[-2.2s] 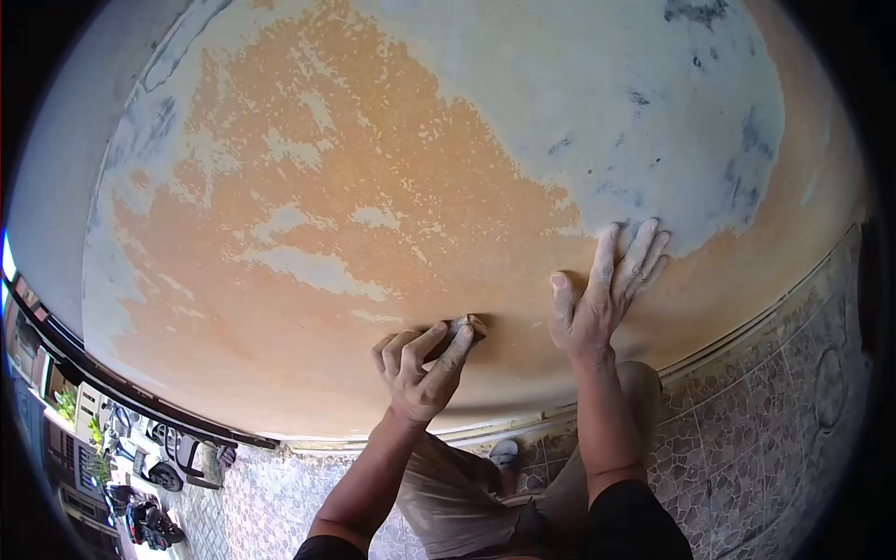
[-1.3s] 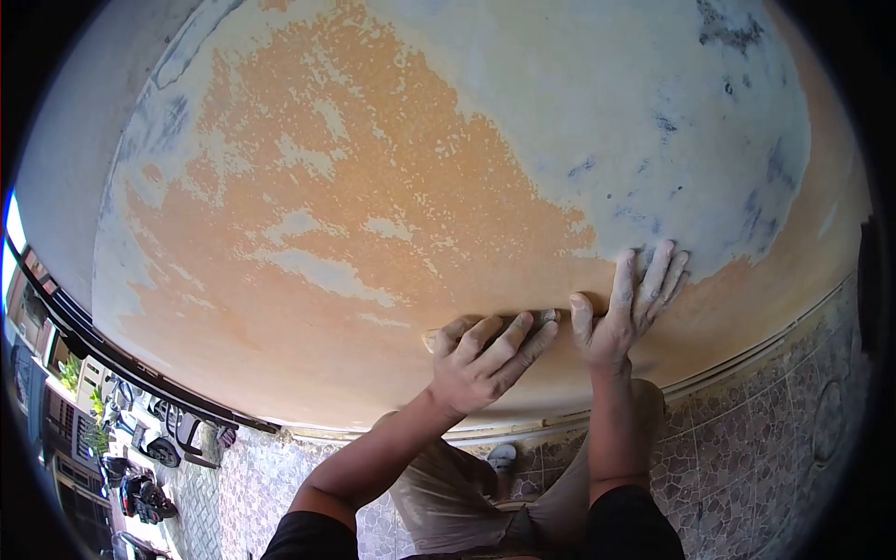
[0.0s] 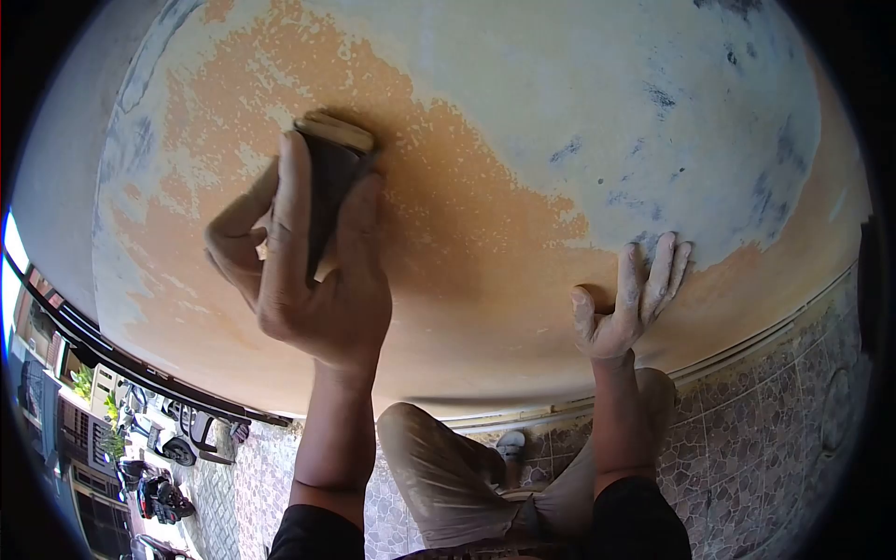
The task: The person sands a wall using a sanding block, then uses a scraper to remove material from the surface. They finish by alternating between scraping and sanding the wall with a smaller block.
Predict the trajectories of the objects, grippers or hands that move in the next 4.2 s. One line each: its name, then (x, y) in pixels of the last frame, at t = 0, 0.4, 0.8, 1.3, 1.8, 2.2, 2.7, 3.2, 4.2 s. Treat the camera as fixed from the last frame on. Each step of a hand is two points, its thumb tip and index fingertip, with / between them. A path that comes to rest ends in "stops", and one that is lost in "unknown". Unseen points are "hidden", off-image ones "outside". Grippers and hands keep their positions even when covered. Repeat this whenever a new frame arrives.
wooden sanding block wrapped in gray sandpaper: (328, 179) (411, 239) (502, 341) (494, 346) (466, 327) (294, 267) (380, 296) (438, 363) (512, 385)
left hand: (359, 183)/(297, 141) (438, 255)/(413, 222) (527, 353)/(549, 342) (514, 362)/(541, 354) (467, 326)/(485, 320) (331, 253)/(276, 239) (388, 292)/(363, 275) (432, 387)/(427, 350) (480, 365)/(461, 337)
right hand: (579, 292)/(633, 240) (602, 299)/(630, 245) (603, 289)/(635, 241) (605, 293)/(637, 246) (615, 287)/(651, 243) (612, 288)/(645, 245) (616, 284)/(646, 247) (449, 385)/(448, 335) (511, 393)/(525, 374)

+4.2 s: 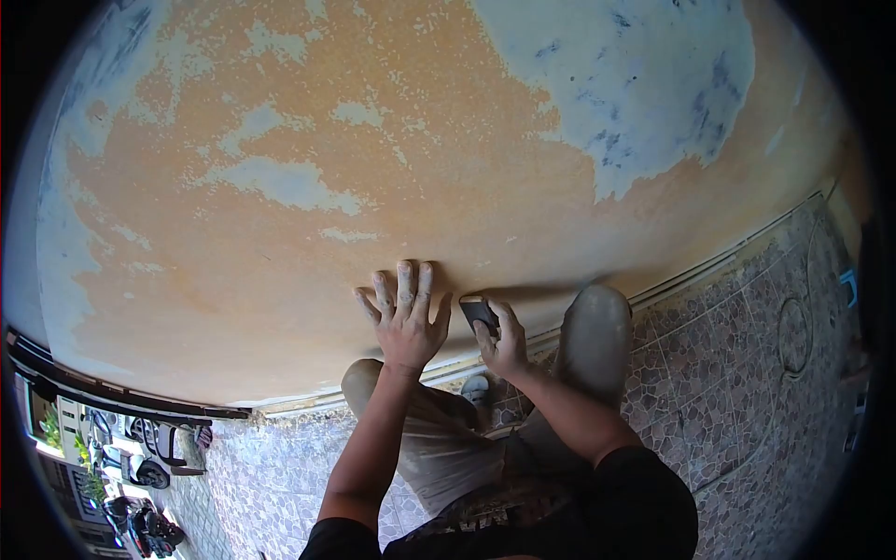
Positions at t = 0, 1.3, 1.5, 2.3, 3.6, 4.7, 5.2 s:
wooden sanding block wrapped in gray sandpaper: (479, 314) (480, 317) (479, 317) (478, 303) (486, 291) (498, 281) (487, 278)
left hand: (446, 296)/(427, 264) (440, 279)/(384, 236) (458, 298)/(420, 254) (404, 345)/(375, 319) (405, 348)/(383, 321) (407, 347)/(383, 318) (413, 354)/(389, 323)
right hand: (480, 323)/(491, 300) (478, 325)/(486, 302) (478, 325)/(489, 302) (482, 315)/(491, 259) (479, 294)/(496, 288) (485, 279)/(512, 256) (469, 277)/(508, 250)

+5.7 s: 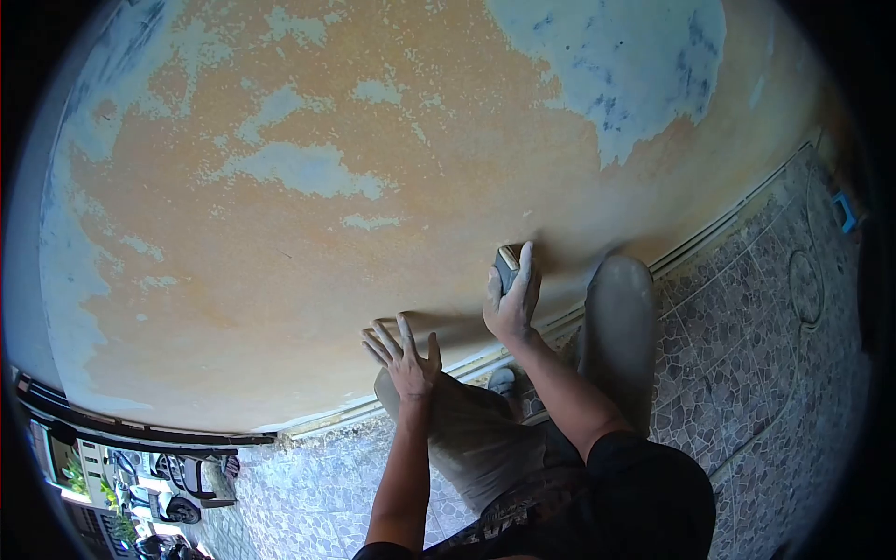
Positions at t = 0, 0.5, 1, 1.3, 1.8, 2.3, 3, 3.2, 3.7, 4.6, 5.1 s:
wooden sanding block wrapped in gray sandpaper: (508, 270) (523, 263) (518, 259) (529, 226) (538, 214) (521, 252) (545, 212) (537, 227) (531, 230) (516, 202) (559, 176)
right hand: (497, 268)/(536, 239) (511, 259)/(550, 233) (501, 263)/(540, 234) (511, 226)/(560, 201) (513, 231)/(564, 205) (506, 253)/(548, 230) (525, 208)/(579, 181) (519, 226)/(572, 204) (513, 232)/(566, 210) (496, 205)/(546, 167) (538, 178)/(597, 147)

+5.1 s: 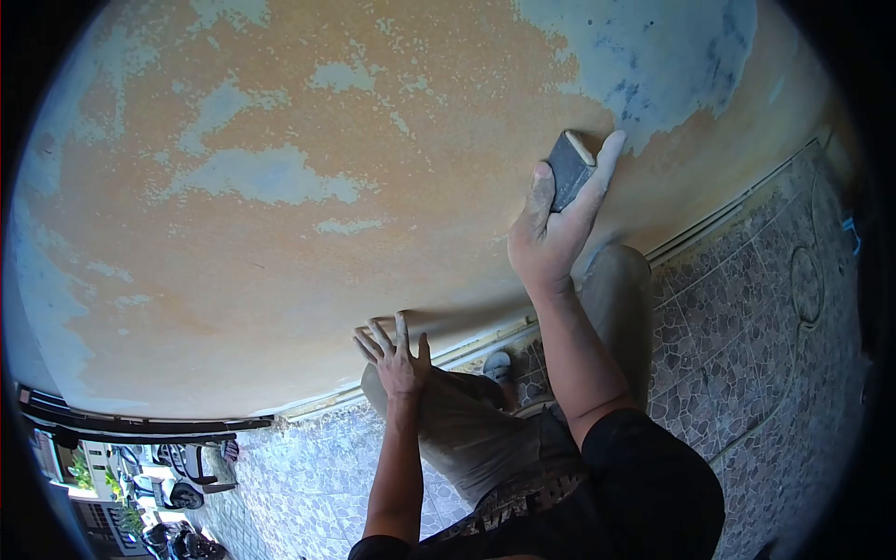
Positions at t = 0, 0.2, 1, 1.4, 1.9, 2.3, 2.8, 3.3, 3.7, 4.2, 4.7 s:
wooden sanding block wrapped in gray sandpaper: (570, 169) (506, 268) (574, 170) (575, 175) (579, 168) (550, 210) (545, 212) (548, 211) (512, 251) (506, 241) (532, 225)
right hand: (545, 171)/(614, 140) (498, 263)/(538, 235) (551, 169)/(624, 144) (538, 180)/(603, 152) (545, 178)/(608, 146) (528, 211)/(583, 182) (524, 215)/(576, 183) (527, 207)/(583, 179) (497, 253)/(533, 221) (490, 241)/(523, 207) (511, 223)/(559, 186)

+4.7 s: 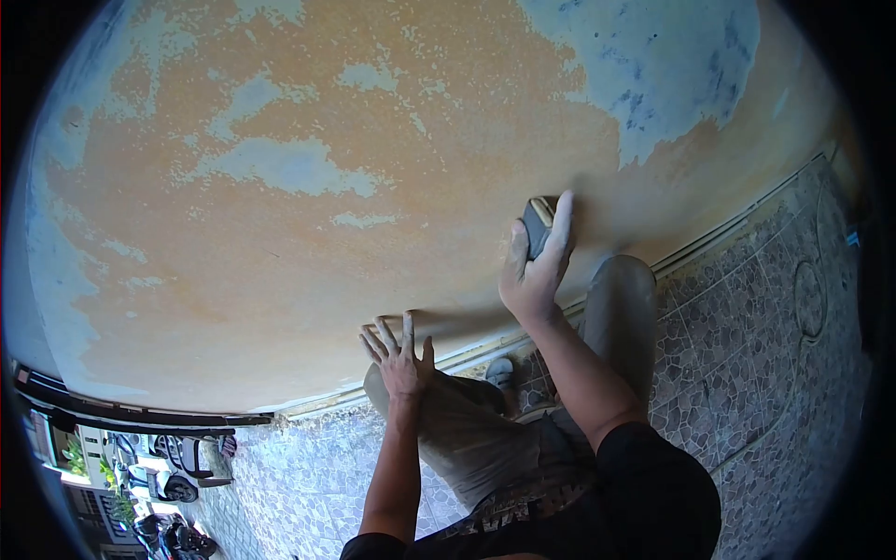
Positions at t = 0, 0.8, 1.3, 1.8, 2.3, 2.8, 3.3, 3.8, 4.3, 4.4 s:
wooden sanding block wrapped in gray sandpaper: (539, 228) (516, 261) (511, 262) (505, 263) (515, 256) (524, 251) (529, 233) (556, 213) (552, 204) (561, 186)
right hand: (519, 226)/(566, 192) (513, 253)/(559, 233) (506, 259)/(539, 231) (498, 261)/(526, 231) (504, 256)/(526, 227) (511, 250)/(550, 219) (512, 234)/(557, 201) (535, 209)/(594, 185) (529, 205)/(578, 174) (533, 196)/(587, 166)

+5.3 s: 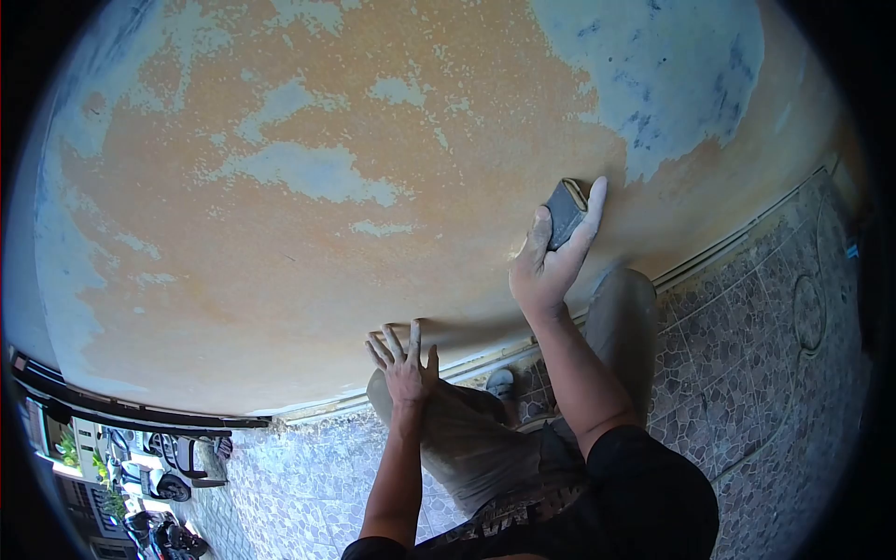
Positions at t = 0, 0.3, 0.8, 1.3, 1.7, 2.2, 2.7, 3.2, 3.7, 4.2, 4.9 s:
wooden sanding block wrapped in gray sandpaper: (564, 213) (519, 273) (533, 256) (557, 234) (527, 264) (533, 257) (557, 231) (574, 216) (577, 210) (563, 222) (533, 257)
right hand: (543, 213)/(596, 185) (511, 267)/(544, 240) (517, 253)/(558, 222) (532, 238)/(577, 208) (513, 265)/(545, 236) (517, 260)/(554, 229) (540, 229)/(586, 204) (555, 210)/(608, 187) (551, 215)/(601, 189) (543, 222)/(591, 195) (519, 258)/(558, 229)

